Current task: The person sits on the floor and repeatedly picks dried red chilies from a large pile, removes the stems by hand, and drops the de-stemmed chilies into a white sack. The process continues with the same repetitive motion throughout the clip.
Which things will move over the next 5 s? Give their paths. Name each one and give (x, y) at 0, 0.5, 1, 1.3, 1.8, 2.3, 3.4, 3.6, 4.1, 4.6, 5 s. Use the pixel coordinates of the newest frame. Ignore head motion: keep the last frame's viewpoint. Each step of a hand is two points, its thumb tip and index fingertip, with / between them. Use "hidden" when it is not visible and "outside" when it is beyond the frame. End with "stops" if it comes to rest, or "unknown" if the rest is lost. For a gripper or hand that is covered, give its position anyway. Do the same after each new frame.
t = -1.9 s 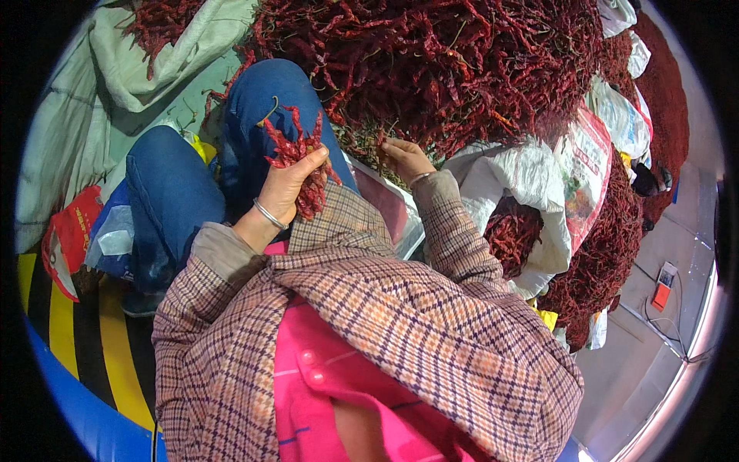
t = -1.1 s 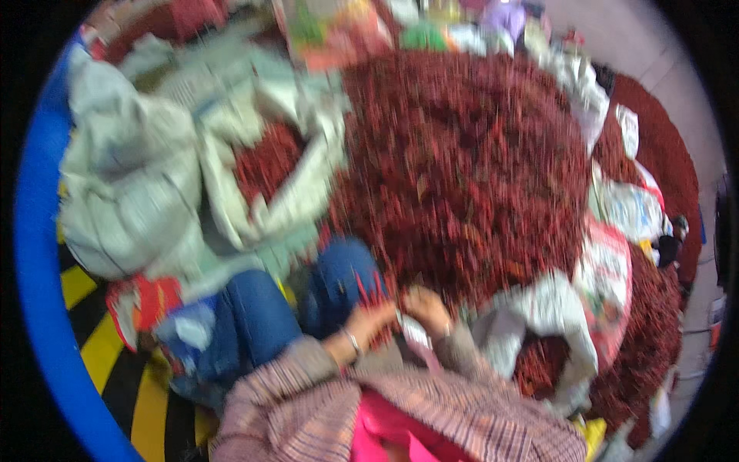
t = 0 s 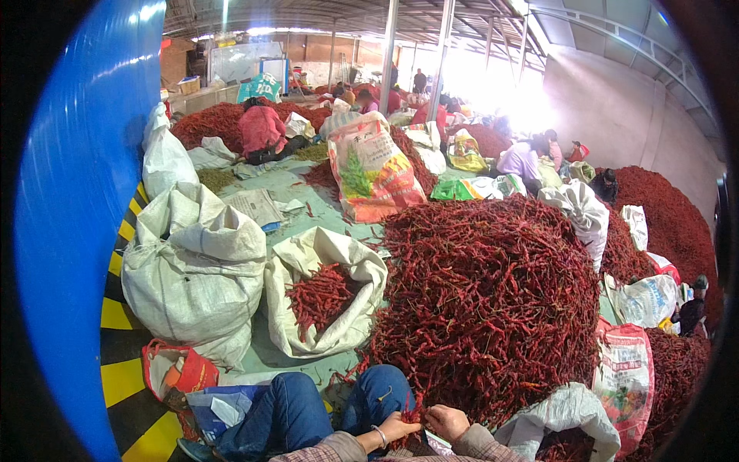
bunch of dried red chilies: (409, 420) (406, 418) (396, 414) (391, 414) (378, 421) (382, 420) (383, 421) (384, 421) (387, 420) (406, 426) (405, 428)
dried red chili: hidden hidden hidden hidden hidden hidden hidden hidden (452, 417) (423, 417) hidden
left hand: (422, 425)/(420, 424) (422, 420)/(423, 420) (408, 412)/(408, 414) (403, 412)/(407, 413) (388, 418)/(391, 416) (389, 414)/(395, 418) (394, 418)/(398, 418) (394, 417)/(398, 417) (399, 417)/(404, 419) (421, 427)/(423, 428) (415, 432)/(421, 433)
right hand: (428, 417)/(428, 414) (468, 429)/(467, 423) (413, 418)/(408, 419) (413, 423)/(412, 420) (450, 440)/(450, 437) (425, 419)/(431, 419) (437, 425)/(440, 420) (425, 424)/(428, 417) (456, 413)/(456, 411) (429, 422)/(430, 420) (453, 434)/(454, 433)

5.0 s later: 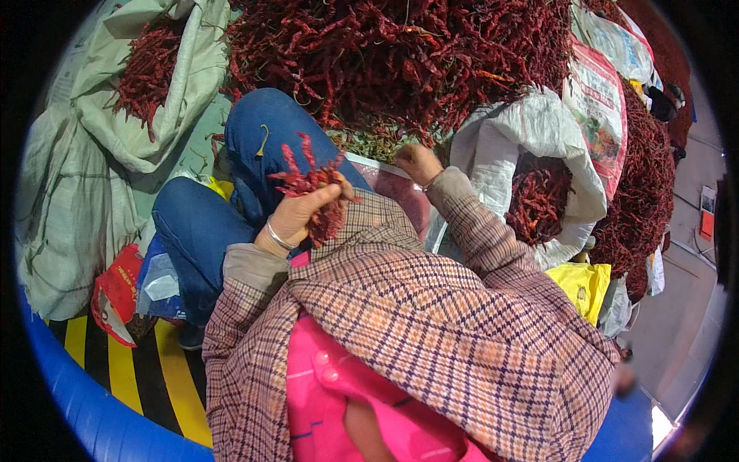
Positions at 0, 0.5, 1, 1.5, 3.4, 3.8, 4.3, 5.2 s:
bunch of dried red chilies: (314, 188) (303, 182) (317, 179) (319, 168) (310, 175) stops
dried red chili: hidden (385, 121) (342, 152) hidden hidden hidden hidden hidden
dried red chili: hidden hidden hidden hidden hidden (401, 130) (401, 141) (331, 155)
left hand: (332, 189)/(342, 186) (324, 175)/(329, 178) (340, 173)/(340, 166) (350, 162)/(346, 157) (326, 166)/(329, 168) (325, 167)/(326, 163) (329, 162)/(330, 161) (331, 160)/(335, 155)
right hand: (398, 154)/(398, 152) (390, 130)/(395, 122) (354, 179)/(353, 172) (356, 169)/(357, 162) (504, 164)/(497, 163) (398, 136)/(409, 140) (410, 136)/(405, 137) (354, 151)/(350, 151)

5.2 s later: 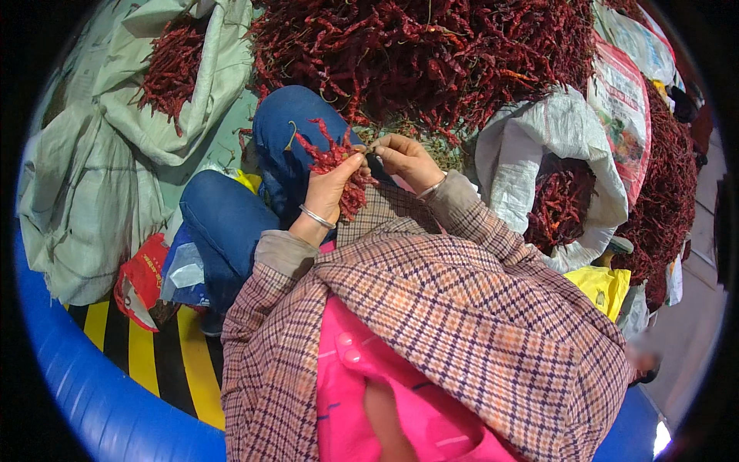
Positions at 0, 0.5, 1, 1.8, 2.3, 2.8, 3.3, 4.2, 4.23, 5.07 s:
bunch of dried red chilies: (339, 171) (353, 169) (359, 167) (355, 170) (357, 165) (351, 150) (358, 154) (336, 146) (336, 146) (324, 148)
pair of dried red chilies: hidden hidden hidden (460, 131) (419, 126) (361, 117) hidden hidden hidden hidden
left hand: (359, 157)/(363, 152) (374, 166)/(373, 164) (384, 166)/(383, 164) (371, 163)/(374, 161) (380, 156)/(387, 151) (371, 147)/(372, 138) (370, 151)/(371, 148) (355, 138)/(357, 138) (350, 140)/(352, 140) (329, 134)/(342, 145)
right hand: (382, 148)/(378, 148) (382, 165)/(386, 162) (485, 149)/(487, 147) (449, 142)/(456, 135) (424, 147)/(428, 143) (394, 142)/(397, 121) (381, 133)/(387, 128) (378, 157)/(374, 165) (373, 156)/(369, 166) (377, 153)/(379, 160)

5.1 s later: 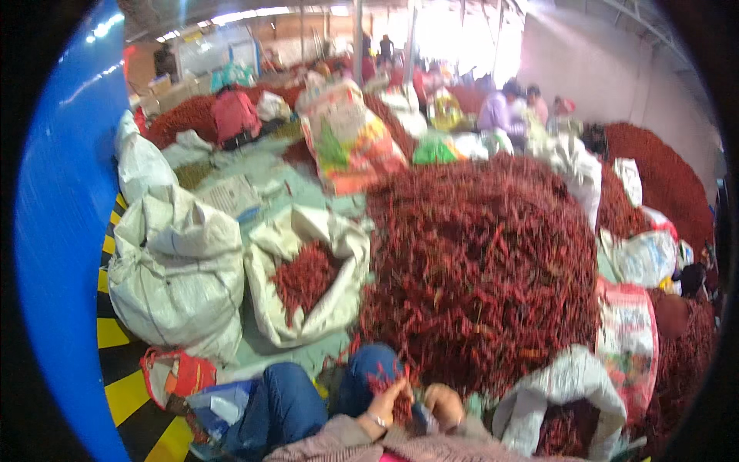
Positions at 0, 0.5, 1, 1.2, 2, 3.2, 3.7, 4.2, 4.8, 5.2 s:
bunch of dried red chilies: (393, 389) (396, 406) (399, 404) (398, 404) (413, 411) (410, 410) (413, 413) (407, 411) (411, 411) (413, 413)
dried red chili: hidden hidden (482, 382) (470, 391) (430, 406) hidden hidden hidden hidden hidden
left hand: (399, 382)/(405, 391) (404, 400)/(407, 401) (407, 399)/(411, 401) (406, 399)/(410, 401) (427, 414)/(430, 410) (422, 411)/(424, 409) (426, 416)/(429, 412) (421, 415)/(424, 416) (426, 408)/(430, 405) (428, 411)/(430, 406)
right hand: (425, 401)/(424, 406) (463, 418)/(465, 418) (481, 384)/(485, 384) (478, 389)/(475, 388) (439, 399)/(435, 404) (433, 417)/(432, 415) (439, 408)/(437, 409) (459, 400)/(458, 394) (440, 408)/(437, 408) (435, 409)/(436, 404)

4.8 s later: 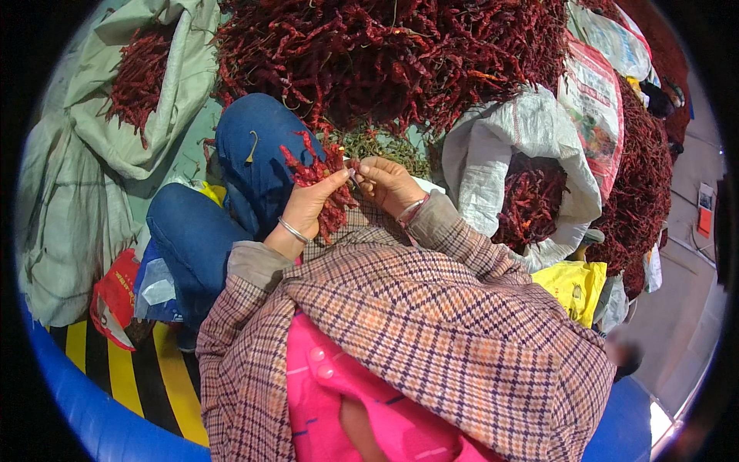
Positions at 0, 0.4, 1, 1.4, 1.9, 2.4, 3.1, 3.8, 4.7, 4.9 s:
bunch of dried red chilies: (323, 182) (328, 183) (328, 189) (320, 185) (317, 181) (317, 179) (319, 176) (329, 174) (332, 173) (336, 173)
dried red chili: hidden hidden hidden hidden hidden (409, 118) (376, 144) (344, 148) hidden hidden
left hand: (344, 173)/(349, 165) (349, 176)/(351, 165) (352, 188)/(356, 176) (341, 178)/(347, 170) (338, 174)/(344, 167) (338, 173)/(346, 167) (338, 165)/(347, 161) (346, 168)/(350, 160) (353, 170)/(361, 159) (355, 170)/(365, 161)
right hand: (365, 166)/(361, 166) (358, 172)/(357, 161) (369, 160)/(370, 165) (390, 135)/(394, 123) (393, 132)/(403, 115) (399, 134)/(410, 125) (381, 145)/(378, 143) (364, 147)/(362, 150) (542, 156)/(543, 157) (553, 178)/(553, 179)

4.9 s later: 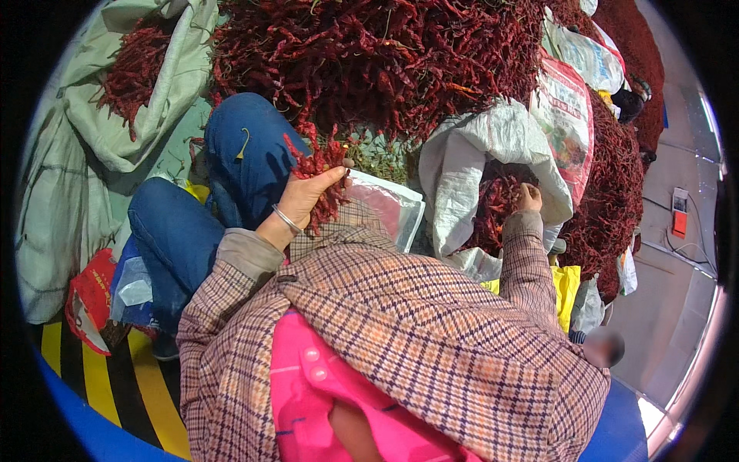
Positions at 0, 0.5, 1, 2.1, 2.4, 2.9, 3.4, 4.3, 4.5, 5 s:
bunch of dried red chilies: (320, 172) (311, 176) (311, 186) (294, 176) (298, 176) (288, 180) (284, 177) (289, 176) (279, 170) (261, 178)
dried red chili: hidden hidden hidden hidden hidden hidden outside (301, 161) (287, 149) hidden
left hand: (339, 169)/(347, 162) (331, 173)/(336, 162) (337, 189)/(339, 176) (312, 172)/(318, 165) (317, 177)/(324, 170) (312, 177)/(319, 175) (303, 171)/(313, 170) (311, 178)/(310, 162) (300, 163)/(303, 153) (280, 170)/(286, 160)
right hand: (521, 181)/(521, 183) (420, 158)/(421, 154) (341, 161)/(351, 160) (356, 5)/outside (353, 84)/(329, 56) (322, 116)/(300, 79) (340, 17)/(333, 10) (314, 157)/(324, 156) (305, 142)/(315, 141) (351, 128)/(340, 106)

